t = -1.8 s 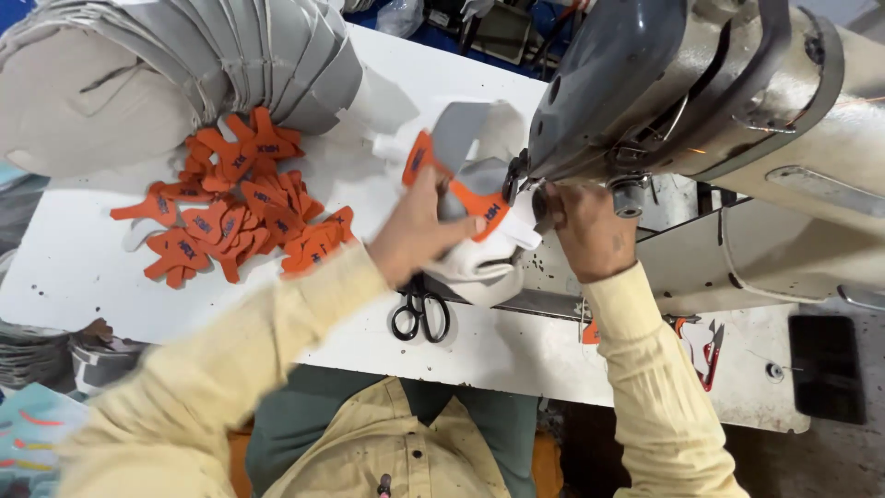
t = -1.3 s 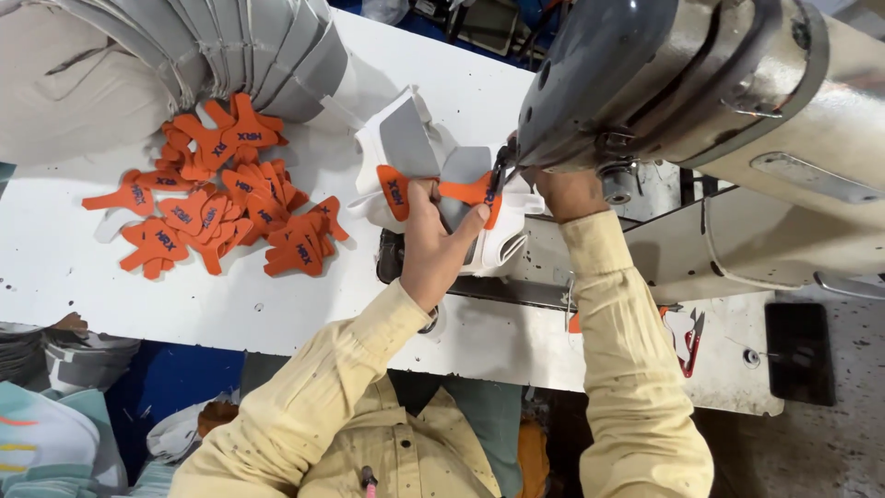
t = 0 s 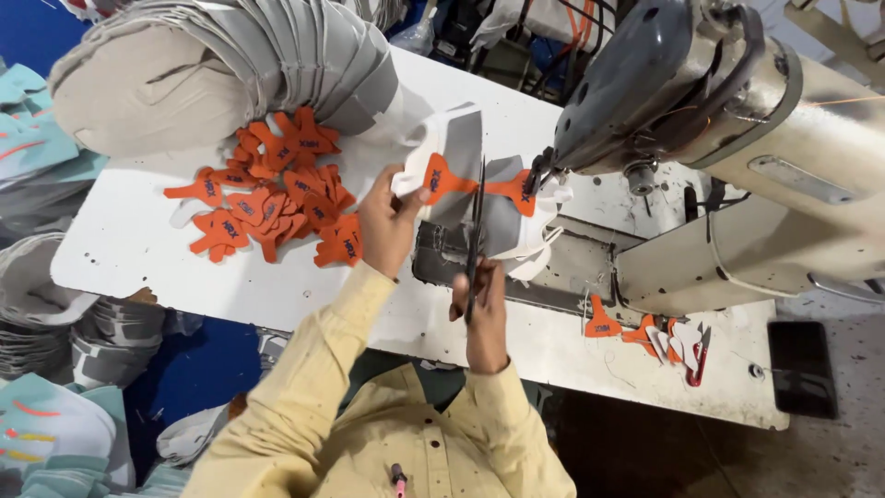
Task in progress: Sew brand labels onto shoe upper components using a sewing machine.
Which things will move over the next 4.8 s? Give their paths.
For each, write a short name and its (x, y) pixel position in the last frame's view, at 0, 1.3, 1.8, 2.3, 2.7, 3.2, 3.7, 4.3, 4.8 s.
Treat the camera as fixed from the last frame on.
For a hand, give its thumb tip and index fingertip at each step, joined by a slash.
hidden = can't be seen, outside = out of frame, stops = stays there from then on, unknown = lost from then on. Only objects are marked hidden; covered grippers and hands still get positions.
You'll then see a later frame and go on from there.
grey and white shoe upper with orange label: (514, 214) (519, 198) (518, 202) (523, 204) (521, 197) (518, 194) (530, 197) (541, 171) (543, 172)
black scissors: (474, 256) (461, 279) stops
left hand: (428, 189)/(417, 174) (519, 177)/(517, 166) (514, 176)/(506, 170) (489, 186)/(494, 176) (475, 181)/(476, 166) (483, 239)/(499, 200) (523, 249)/(528, 212) (497, 213)/(512, 182) (493, 197)/(506, 182)
right hand: (456, 276)/(468, 265) (533, 242)/(534, 210) (557, 233)/(547, 197) (559, 235)/(551, 198) (562, 232)/(557, 194) (554, 224)/(542, 199) (577, 194)/(552, 181) (569, 197)/(563, 192) (753, 276)/(802, 258)

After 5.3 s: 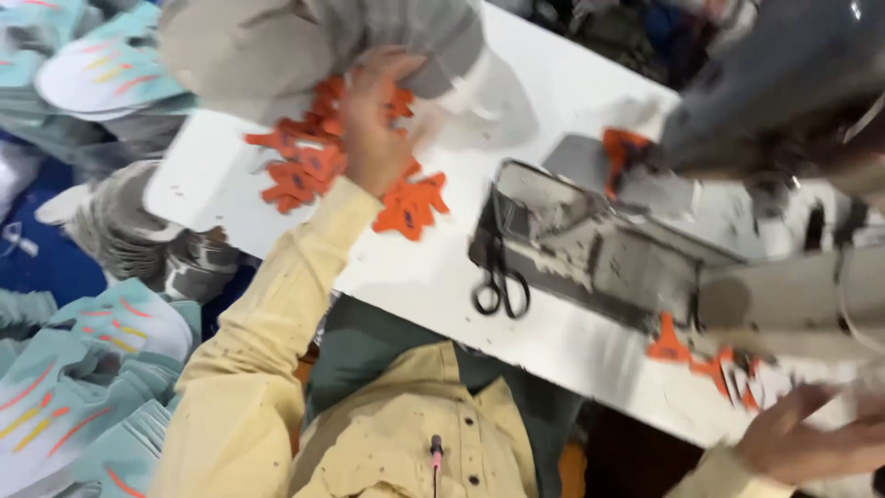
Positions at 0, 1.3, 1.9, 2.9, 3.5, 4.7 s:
grey and white shoe upper: (242, 53) (528, 239) (546, 219) (544, 218) (533, 223) (544, 219)
left hand: (441, 107)/(413, 58) (537, 278)/(533, 245) (563, 261)/(544, 200) (545, 270)/(524, 273) (549, 263)/(508, 267) (534, 270)/(539, 249)
right hand: (828, 386)/(878, 386) (576, 289)/(583, 283) (592, 284)/(593, 260) (599, 278)/(590, 257) (570, 277)/(587, 264) (580, 268)/(603, 269)

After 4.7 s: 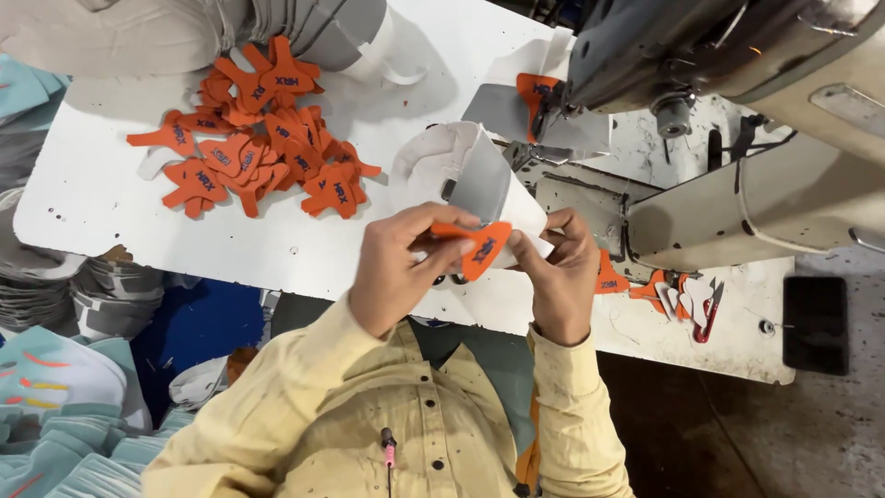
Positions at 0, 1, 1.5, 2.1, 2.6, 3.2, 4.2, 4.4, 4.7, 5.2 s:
grey and white shoe upper with orange label: (532, 111) (532, 111) (532, 111) (532, 111) (532, 111) (532, 111) (532, 111) (532, 111) (525, 55) hidden
grey and white shoe upper: (467, 187) (463, 186) (449, 194) (480, 271) (529, 305) (541, 191) (535, 173) (533, 171) (536, 168) (539, 152)
orange HRX label: (480, 246) (486, 231) (469, 235) (486, 338) (511, 320) (523, 183) (524, 162) (524, 162) (521, 147) (523, 123)
left hand: (469, 242)/(471, 221) (475, 234)/(471, 218) (475, 252)/(460, 222) (475, 357)/(475, 305) (494, 340)/(504, 274) (508, 200)/(506, 132) (510, 177)/(510, 112) (512, 173)/(512, 110) (509, 151)/(524, 88) (514, 128)/(582, 71)
right hand: (515, 234)/(537, 231) (509, 237)/(529, 229) (493, 244)/(517, 230) (520, 330)/(525, 314) (559, 363)/(511, 301) (573, 231)/(534, 169) (583, 211)/(555, 159) (584, 209)/(554, 165) (578, 208)/(553, 165) (547, 204)/(541, 143)

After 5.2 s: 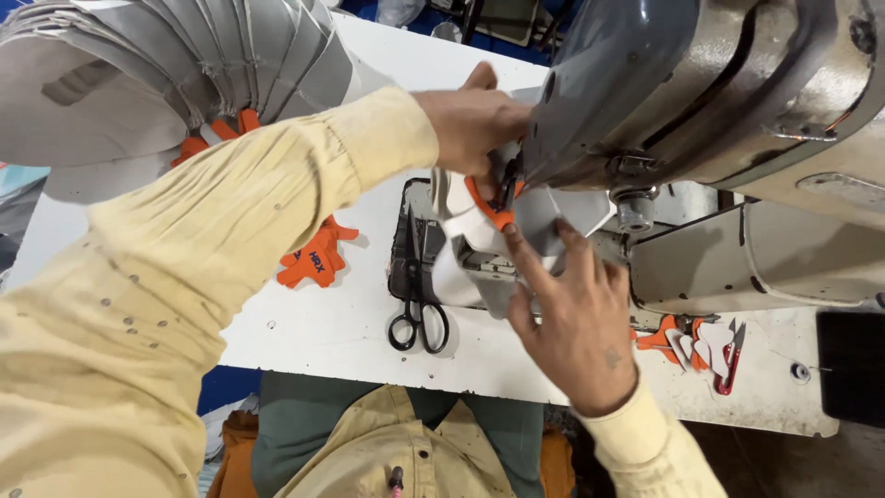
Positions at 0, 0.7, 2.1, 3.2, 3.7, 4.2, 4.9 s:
grey and white shoe upper with orange label: hidden hidden (403, 171) (403, 189) (394, 171) hidden hidden
grey and white shoe upper: (512, 232) (492, 225) (495, 225) (496, 228) (496, 228) (486, 224) (494, 228)
orange HRX label: (491, 205) (483, 186) (490, 215) (499, 197) (499, 197) (483, 195) (489, 185)
black scissors: (416, 297) (416, 297) (416, 297) (424, 324) (428, 301) (422, 368) (422, 368)
left hand: (486, 201)/(554, 139) (473, 185)/(498, 135) (496, 236)/(470, 206) (410, 242)/(381, 212) (377, 205)/(355, 190) (453, 202)/(469, 203) (497, 208)/(494, 194)
right hand: (524, 289)/(510, 228) (546, 260)/(517, 213) (550, 176)/(542, 161) (426, 331)/(433, 313) (419, 299)/(440, 291) (475, 338)/(491, 318) (533, 291)/(519, 249)

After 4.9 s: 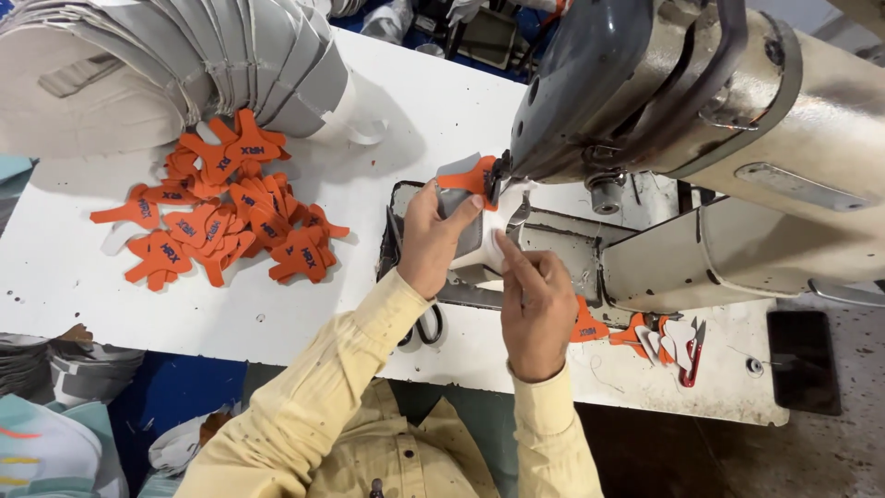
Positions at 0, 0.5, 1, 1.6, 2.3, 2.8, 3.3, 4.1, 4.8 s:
grey and white shoe upper: (478, 217) (482, 223) (486, 224) (481, 213) (489, 218) (485, 198) (497, 190) (481, 183) (481, 183)
grey and white shoe upper: (83, 90) (83, 90) (83, 90) (83, 90) (83, 90) (83, 90) (83, 90) (83, 90) (147, 162)
orange HRX label: (474, 180) (471, 173) (472, 176) (476, 208) (487, 212) (486, 191) (487, 178) (486, 170) (486, 170)
left hand: (481, 197)/(478, 187) (479, 196)/(472, 193) (446, 220)/(456, 211) (443, 236)/(451, 221) (487, 270)/(487, 223) (473, 248)/(485, 202) (453, 214)/(473, 191) (308, 157)/(273, 111) (64, 245)/(23, 244)
right hand: (512, 272)/(500, 232) (529, 248)/(514, 214) (532, 249)/(519, 216) (504, 259)/(508, 211) (538, 207)/(524, 192) (543, 203)/(523, 183) (581, 266)/(569, 234) (566, 347)/(551, 339) (476, 345)/(460, 335)

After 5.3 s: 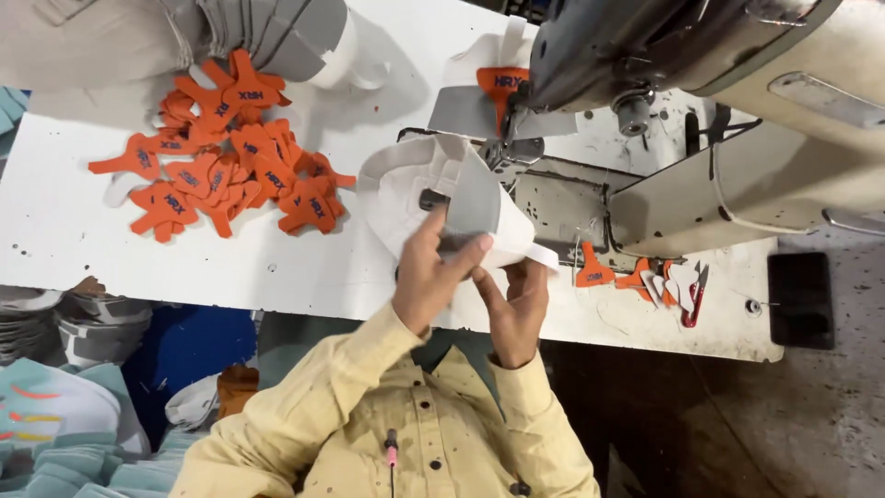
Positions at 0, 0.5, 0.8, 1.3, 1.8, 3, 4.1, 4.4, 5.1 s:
grey and white shoe upper: (449, 201) (458, 199) (456, 195) (452, 194) (451, 193) (462, 207) (453, 189) (454, 189) (466, 280)
orange HRX label: hidden hidden hidden hidden hidden (382, 231) (483, 232) (483, 234) (476, 303)
left hand: (490, 250)/(480, 224) (491, 256)/(457, 199) (479, 249)/(466, 243) (475, 244)/(466, 244) (476, 241)/(464, 243) (358, 236)/(355, 227) (466, 229)/(466, 222) (466, 231)/(465, 223) (472, 320)/(456, 284)
right hand: (485, 275)/(512, 242) (517, 253)/(520, 228) (520, 254)/(516, 224) (514, 250)/(508, 219) (521, 251)/(509, 221) (510, 240)/(515, 222) (506, 238)/(511, 218) (502, 240)/(510, 218) (535, 297)/(543, 253)

